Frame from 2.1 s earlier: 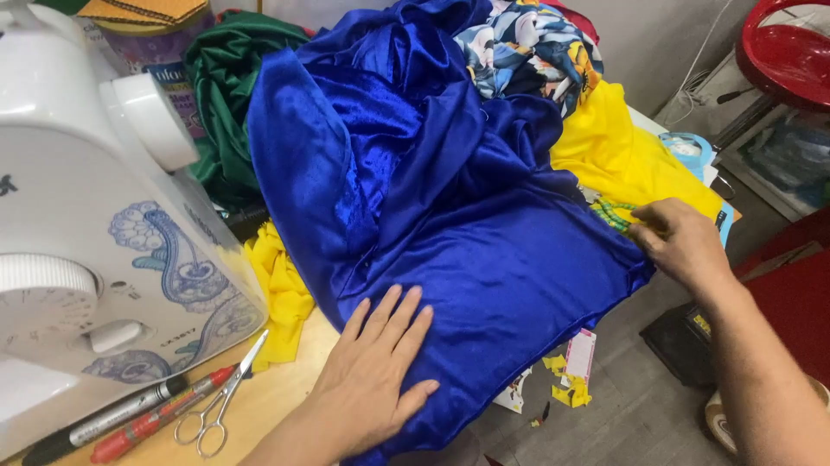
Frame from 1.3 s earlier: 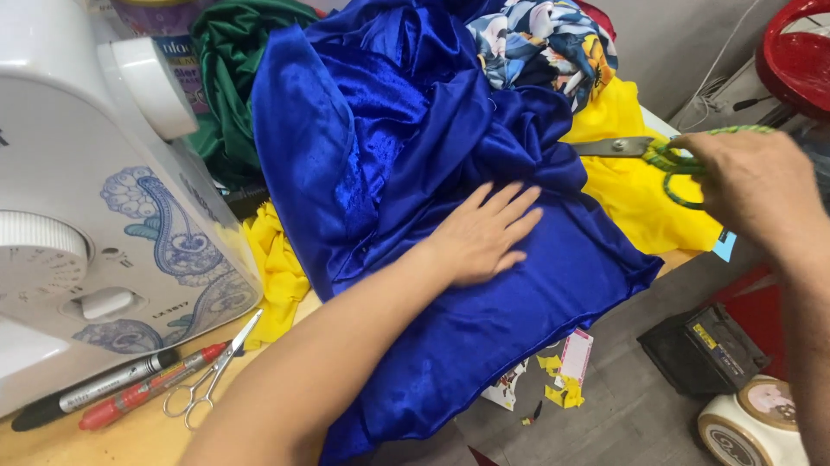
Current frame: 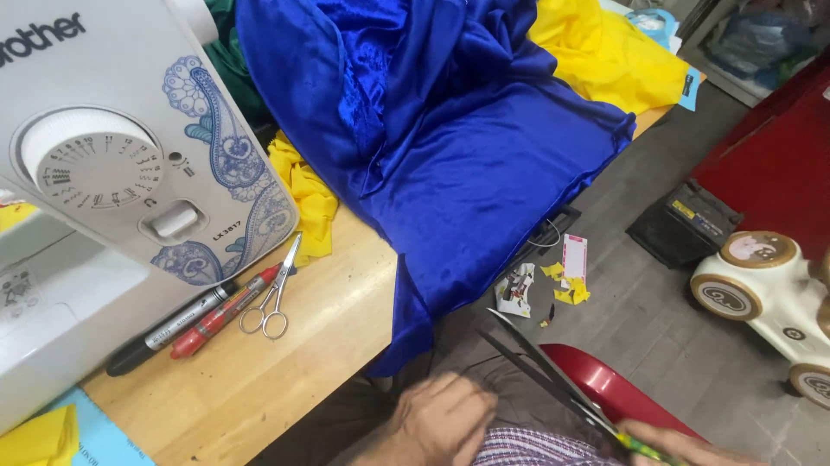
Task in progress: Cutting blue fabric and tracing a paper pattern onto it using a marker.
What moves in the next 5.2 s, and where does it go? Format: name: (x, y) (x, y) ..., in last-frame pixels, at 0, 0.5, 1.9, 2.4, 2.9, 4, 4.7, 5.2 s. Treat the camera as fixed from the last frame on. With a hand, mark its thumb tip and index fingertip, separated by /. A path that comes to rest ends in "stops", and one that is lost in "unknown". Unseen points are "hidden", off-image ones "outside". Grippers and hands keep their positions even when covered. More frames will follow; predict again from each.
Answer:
large shears with green-yellow wrapped handles: (586, 409) (575, 391) (544, 380) (557, 391) (534, 376) (560, 246) hidden hidden
royal blue satin fabric: (428, 116) (426, 116) (417, 112) (413, 110) (418, 111) (435, 85) stops
left hand: (487, 408)/(492, 402) (444, 322)/(447, 317) (408, 320)/(409, 319) (398, 326)/(399, 320) (387, 317)/(390, 317) (335, 121)/(358, 134) (403, 335)/(398, 330) outside
right hand: (642, 463)/(620, 423) (615, 433)/(583, 424) (587, 429)/(581, 390) (679, 442)/(650, 397) (688, 401)/(666, 369) (600, 277)/(580, 273) unknown

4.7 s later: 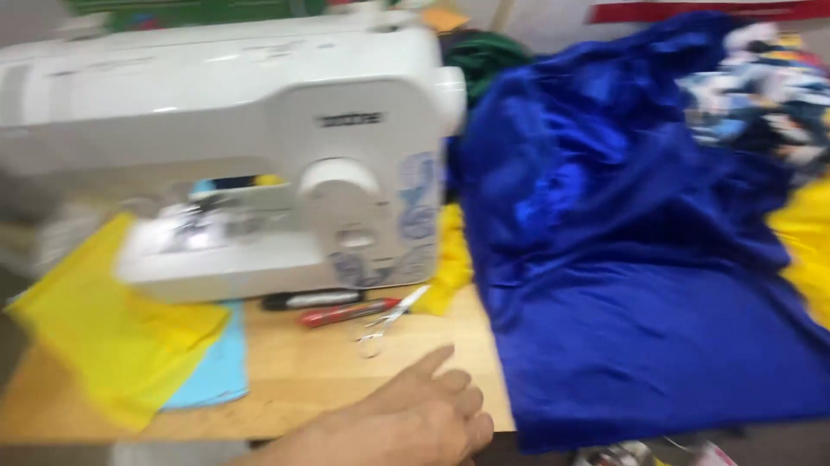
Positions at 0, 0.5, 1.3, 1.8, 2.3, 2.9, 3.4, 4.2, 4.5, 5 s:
royal blue satin fabric: (629, 233) (629, 233) (629, 233) (629, 233) (624, 221) (634, 216) (630, 209) (628, 208) (628, 208) (633, 220)
light blue paper pattern: (214, 362) (214, 362) (278, 412) (530, 334) (674, 262) (673, 268) (672, 268) (673, 267) (678, 271) (590, 341)
left hand: (465, 438)/(464, 430) (207, 398)/(197, 400) (320, 439)/(313, 449) (388, 451)/(390, 423) (600, 329)/(601, 283) (556, 290)/(563, 252) (596, 380)/(608, 318) (614, 387)/(620, 322) (591, 331)/(601, 282) (496, 298)/(535, 275)

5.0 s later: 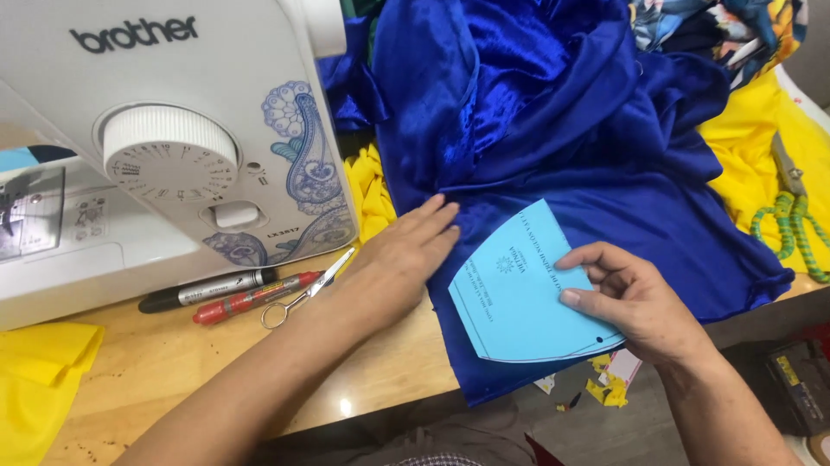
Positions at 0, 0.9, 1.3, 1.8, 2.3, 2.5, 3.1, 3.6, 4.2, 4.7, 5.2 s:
royal blue satin fabric: (564, 149) (564, 149) (564, 149) (564, 149) (554, 161) (554, 164) (558, 169) (556, 155) stops
light blue paper pattern: (525, 287) (527, 336) (532, 269) (549, 290) (538, 307) (520, 317) (500, 314) (516, 310) (511, 321) (511, 310) (518, 318)
left hand: (424, 258)/(463, 226) (487, 297)/(486, 267) (480, 274)/(469, 276) (470, 355)/(476, 284) (454, 263)/(466, 247) (430, 266)/(448, 245) (423, 353)/(432, 351) (483, 397)/(502, 398) (454, 335)/(457, 336) (435, 196)/(434, 189) (479, 210)/(492, 199)
right hand: (563, 300)/(560, 271) (563, 319)/(547, 256) (572, 309)/(555, 271) (590, 280)/(568, 256) (566, 270)/(535, 255) (542, 272)/(510, 256) (518, 276)/(495, 254) (534, 269)/(510, 252) (527, 278)/(506, 256) (528, 274)/(509, 249) (526, 271)/(501, 247)

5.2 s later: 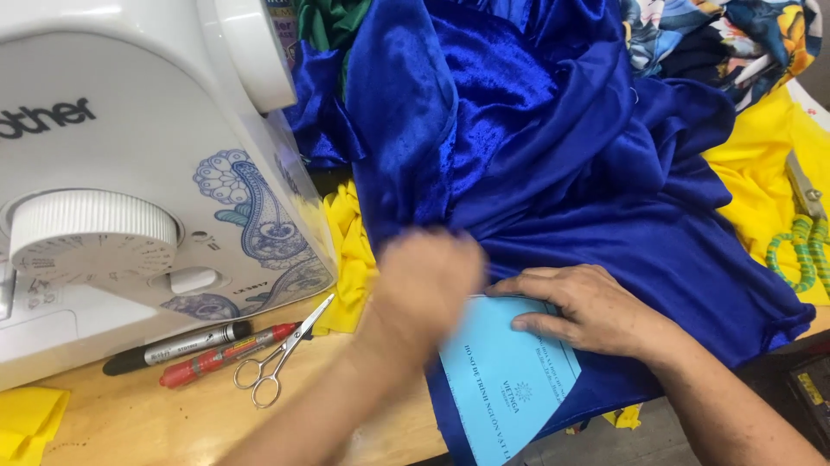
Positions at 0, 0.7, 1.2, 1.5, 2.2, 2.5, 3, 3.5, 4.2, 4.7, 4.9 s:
royal blue satin fabric: (545, 194) (548, 188) (549, 192) (549, 192) (549, 192) (558, 201) (556, 205) (556, 198) (554, 207) (552, 213) (556, 218)
light blue paper pattern: (508, 371) (509, 371) (508, 368) (508, 367) (486, 371) (482, 364) (478, 349) (475, 362) (471, 359) (475, 351) (475, 351)
left hand: (459, 259)/(473, 247) (539, 408)/(538, 333) (530, 407)/(530, 324) (525, 406)/(527, 316) (484, 306)/(505, 291) (479, 296)/(504, 287) (477, 285)/(499, 273) (473, 298)/(494, 287) (475, 295)/(501, 287) (476, 296)/(497, 287) (482, 430)/(476, 424)
right hand: (516, 320)/(489, 290) (510, 217)/(518, 207) (574, 320)/(556, 265) (600, 339)/(576, 265) (558, 437)/(544, 432) (557, 438)/(546, 434) (539, 438)/(533, 420) (556, 417)/(551, 411) (538, 455)/(523, 436) (518, 459)/(495, 432) (517, 442)/(508, 429)

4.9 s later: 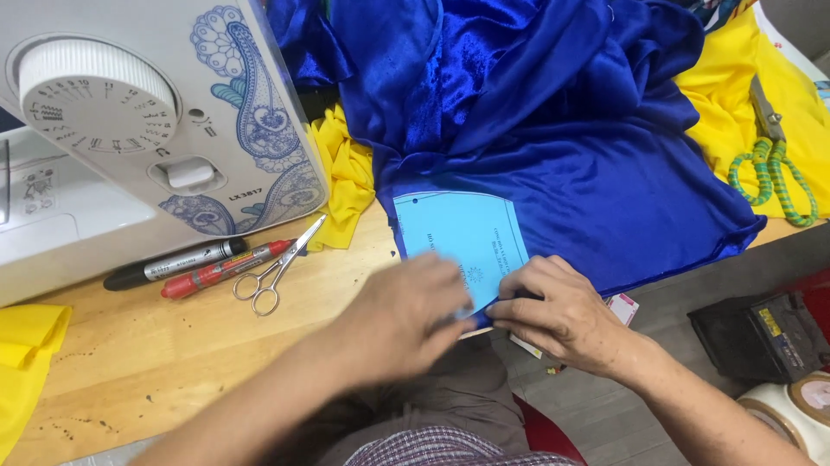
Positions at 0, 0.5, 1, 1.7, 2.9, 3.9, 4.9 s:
royal blue satin fabric: (532, 110) (528, 118) (535, 117) (535, 110) (534, 121) (529, 118) (521, 124)
left hand: (466, 313)/(460, 307) (451, 347)/(448, 336) (452, 343)/(440, 328) (454, 378)/(441, 392) (462, 359)/(475, 351) (452, 359)/(461, 347) (418, 356)/(416, 342)
right hand: (497, 322)/(490, 314) (504, 328)/(506, 327) (502, 319)/(511, 323) (415, 184)/(405, 166) (409, 181)/(415, 180) (410, 165)/(417, 169) (469, 353)/(435, 338)

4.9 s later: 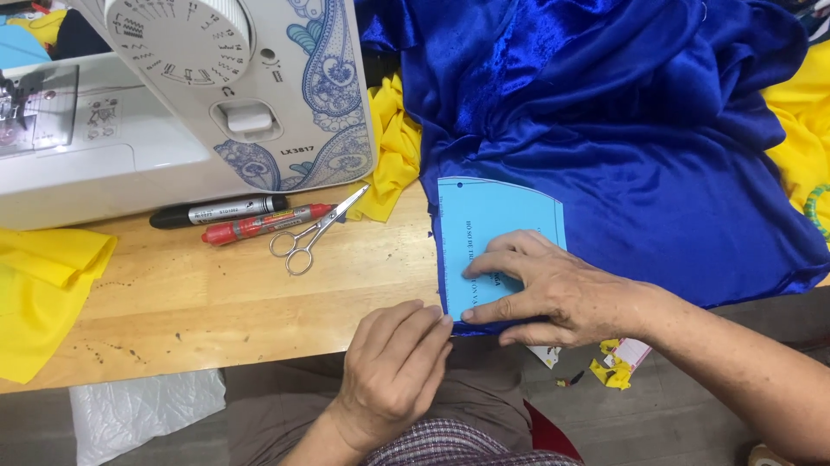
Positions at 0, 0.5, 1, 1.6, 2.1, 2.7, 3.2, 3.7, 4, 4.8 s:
royal blue satin fabric: (597, 110) (602, 105) (601, 99) (603, 101) (596, 104) (593, 96) (604, 101) stops
light blue paper pattern: (497, 239) (494, 243) (499, 243) (497, 250) (511, 246) (512, 256) (510, 260) (513, 264) stops
left hand: (447, 339)/(447, 324) (460, 334)/(457, 336) (459, 336)/(452, 339) (457, 337)/(452, 339) (450, 339)/(447, 345) (449, 341)/(451, 343) (427, 191)/(436, 179) (454, 152)/(465, 124) (440, 148)/(462, 125) (523, 306)/(552, 260)
right hand: (501, 344)/(465, 324) (519, 295)/(516, 279) (520, 303)/(532, 280) (530, 264)/(545, 195) (557, 213)/(556, 196) (551, 221)/(550, 204) (550, 228)/(545, 202) (558, 223)/(551, 202) (555, 224)/(548, 204) (554, 169)/(542, 143)

